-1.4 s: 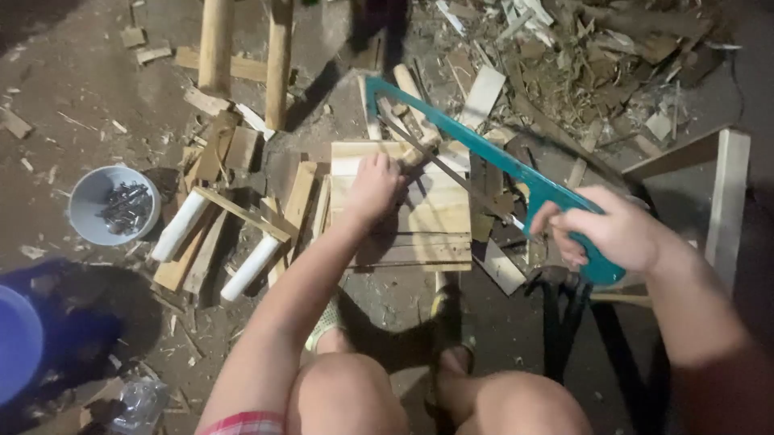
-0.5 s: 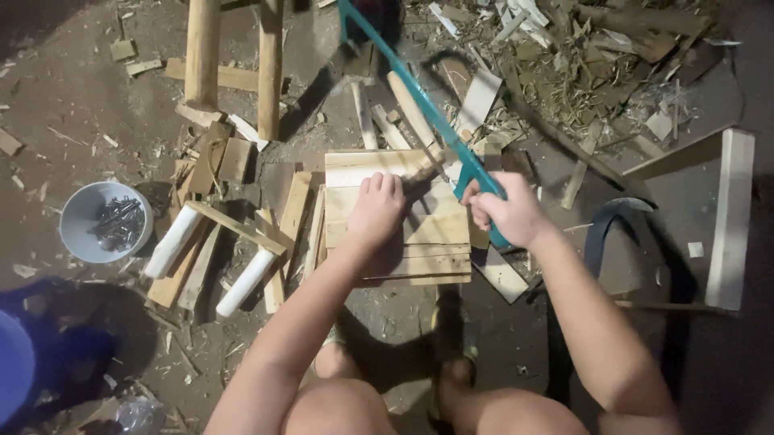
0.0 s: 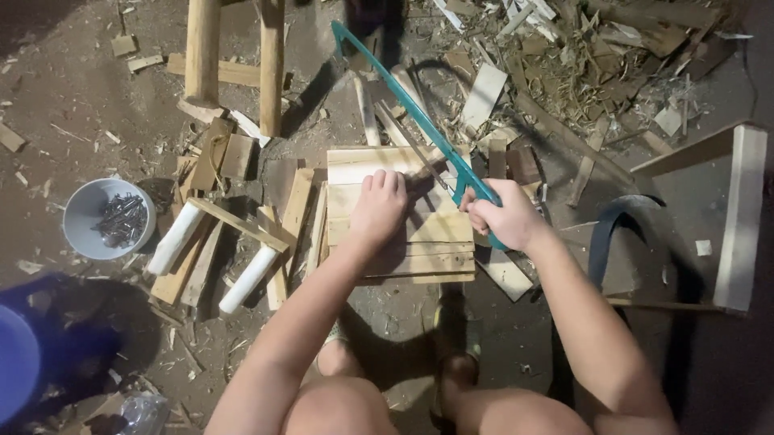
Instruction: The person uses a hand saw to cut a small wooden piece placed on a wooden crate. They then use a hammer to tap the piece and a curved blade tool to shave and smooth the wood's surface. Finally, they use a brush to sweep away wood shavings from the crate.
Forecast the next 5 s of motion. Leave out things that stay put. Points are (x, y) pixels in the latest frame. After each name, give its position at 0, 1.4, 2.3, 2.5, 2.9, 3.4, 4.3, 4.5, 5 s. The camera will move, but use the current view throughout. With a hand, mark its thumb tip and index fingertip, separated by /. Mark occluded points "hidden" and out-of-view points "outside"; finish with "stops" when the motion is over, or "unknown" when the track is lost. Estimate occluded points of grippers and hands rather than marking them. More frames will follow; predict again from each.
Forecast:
teal hacksaw: (426, 123) (447, 116) (498, 204) (507, 217) (524, 195) (449, 166) (487, 198) (516, 217) (422, 131)
right hand: (472, 207)/(466, 210) (496, 194)/(489, 196) (567, 311)/(557, 322) (581, 328)/(567, 335) (602, 281)/(589, 293) (497, 243)/(495, 254) (545, 299)/(544, 308) (593, 328)/(593, 347) (476, 218)/(472, 224)

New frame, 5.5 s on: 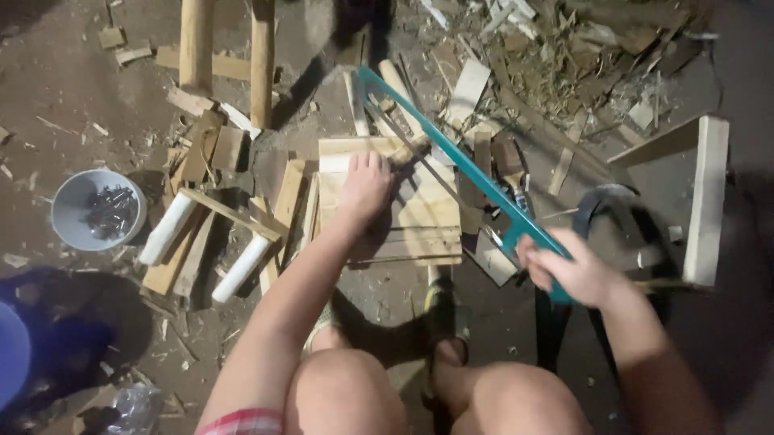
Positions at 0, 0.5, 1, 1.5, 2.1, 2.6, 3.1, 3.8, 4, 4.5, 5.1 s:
teal hacksaw: (466, 167) (431, 137) (443, 147) (423, 130) (443, 161) (462, 168) (417, 123) (428, 131) (441, 164) (461, 165) (464, 156)
right hand: (529, 253)/(526, 259) (476, 230)/(473, 231) (496, 222)/(497, 233) (472, 213)/(468, 216) (494, 258)/(486, 264) (526, 247)/(522, 257) (461, 194)/(460, 200) (458, 234)/(451, 239) (478, 272)/(471, 279) (506, 247)/(501, 251) (511, 227)/(509, 237)

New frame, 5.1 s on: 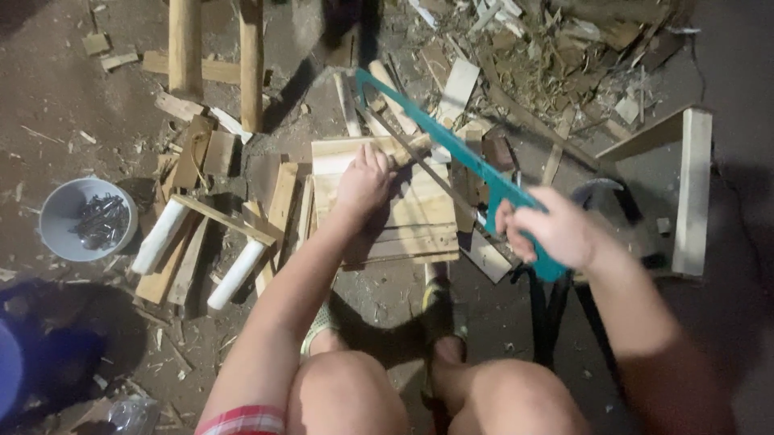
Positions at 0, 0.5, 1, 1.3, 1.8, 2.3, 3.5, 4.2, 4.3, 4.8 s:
teal hacksaw: (460, 152) (456, 172) (551, 127) (498, 120) (414, 133) (418, 126) (424, 120) (419, 122) (417, 122) (426, 124)
round wooden stick: (392, 162) (389, 167) (390, 175) (391, 173) (398, 180) stops
left hand: (397, 176)/(377, 154) (382, 191)/(384, 160) (377, 196)/(385, 180) (381, 189)/(385, 173) (403, 209)/(394, 170) (394, 196)/(387, 166) (404, 192)/(389, 165) stops
right hand: (508, 221)/(506, 231) (512, 267)/(511, 295) (552, 285)/(541, 308) (522, 255)/(516, 270) (471, 235)/(472, 249) (473, 232)/(473, 242) (471, 220)/(471, 242) stops

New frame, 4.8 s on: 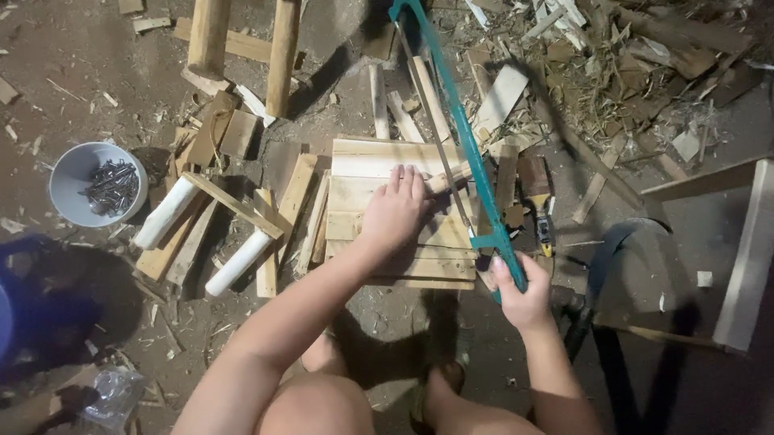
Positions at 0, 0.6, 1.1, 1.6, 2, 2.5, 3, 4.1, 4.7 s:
teal hacksaw: (467, 138) (460, 133) (458, 127) (499, 216) (531, 229) (476, 161) (464, 159) (484, 139) (486, 163)
round wooden stick: (426, 187) (425, 186) (431, 178) (427, 177) (425, 172) (422, 173) (424, 174) (426, 157) (427, 170)
left hand: (428, 203)/(418, 174) (428, 204)/(417, 174) (420, 203)/(431, 173) (403, 198)/(432, 171) (409, 196)/(426, 167) (416, 193)/(421, 168) (412, 196)/(421, 172) (417, 176)/(427, 148) (417, 185)/(432, 164)
right hand: (496, 258)/(491, 277) (497, 251)/(494, 276) (492, 239)/(489, 270) (545, 334)/(547, 367) (589, 329)/(591, 365) (524, 229)/(523, 258) (507, 273)/(505, 298) (517, 218)/(512, 248) (506, 271)/(499, 303)

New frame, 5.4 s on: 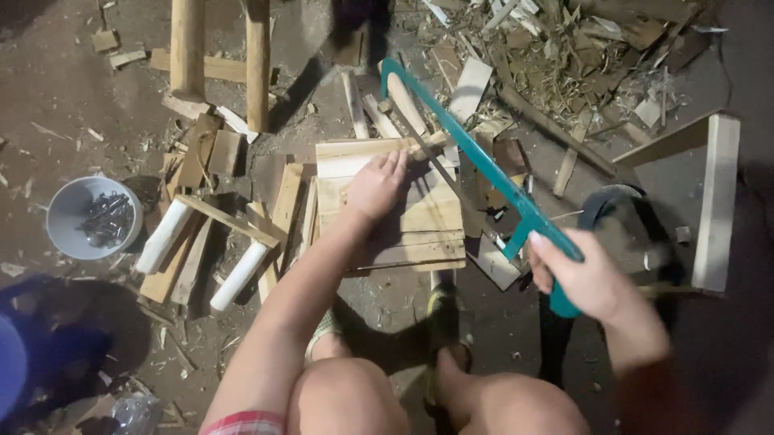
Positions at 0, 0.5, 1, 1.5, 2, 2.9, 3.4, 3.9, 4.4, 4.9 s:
teal hacksaw: (481, 164) (489, 136) (463, 126) (457, 149) (496, 199) (475, 181) (480, 180) (503, 139) (438, 121) (437, 112)
right hand: (533, 238)/(534, 267) (523, 163)/(533, 209) (502, 171)/(503, 199) (493, 236)/(498, 271) (552, 293)/(559, 331) (530, 292)/(536, 323) (529, 290)/(527, 316) (533, 278)/(529, 307) (473, 206)/(477, 237) (464, 191)/(466, 221)

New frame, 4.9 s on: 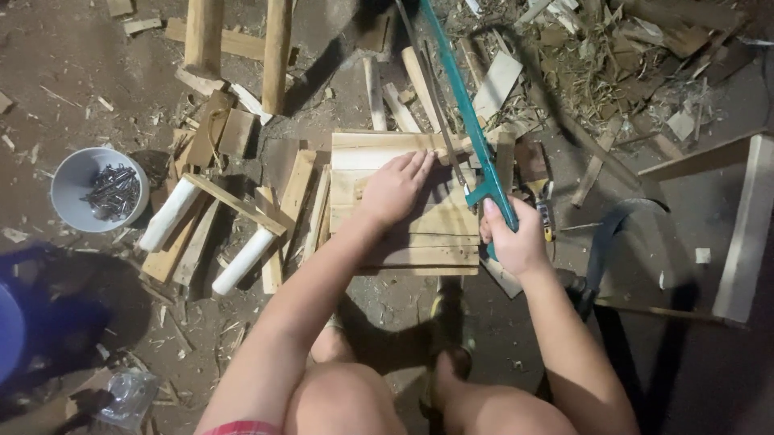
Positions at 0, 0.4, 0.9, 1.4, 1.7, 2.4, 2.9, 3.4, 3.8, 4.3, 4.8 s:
teal hacksaw: (466, 111) (469, 112) (467, 115) (468, 132) (496, 202) (551, 220) (495, 212) (586, 185) (599, 227) (606, 253) (588, 244)
round wooden stick: (424, 161) (425, 161) (423, 162) (420, 162) (421, 165) (418, 160) (414, 153) (417, 152) (407, 163) (357, 159) (336, 160)
left hand: (418, 182)/(431, 157) (418, 180)/(431, 155) (413, 183)/(429, 156) (417, 177)/(427, 155) (407, 180)/(426, 153) (416, 177)/(422, 146) (405, 169)/(417, 139) (424, 159)/(418, 154) (371, 186)/(361, 188) (304, 161)/(319, 182) (280, 171)/(292, 195)
right hand: (486, 199)/(485, 231) (488, 199)/(485, 232) (490, 201)/(489, 236) (487, 223)/(485, 259) (529, 325)/(533, 359) (617, 332)/(623, 372) (547, 343)/(545, 371) (561, 363)/(543, 377) (571, 318)/(559, 339) (569, 326)/(554, 341) (560, 320)/(551, 337)

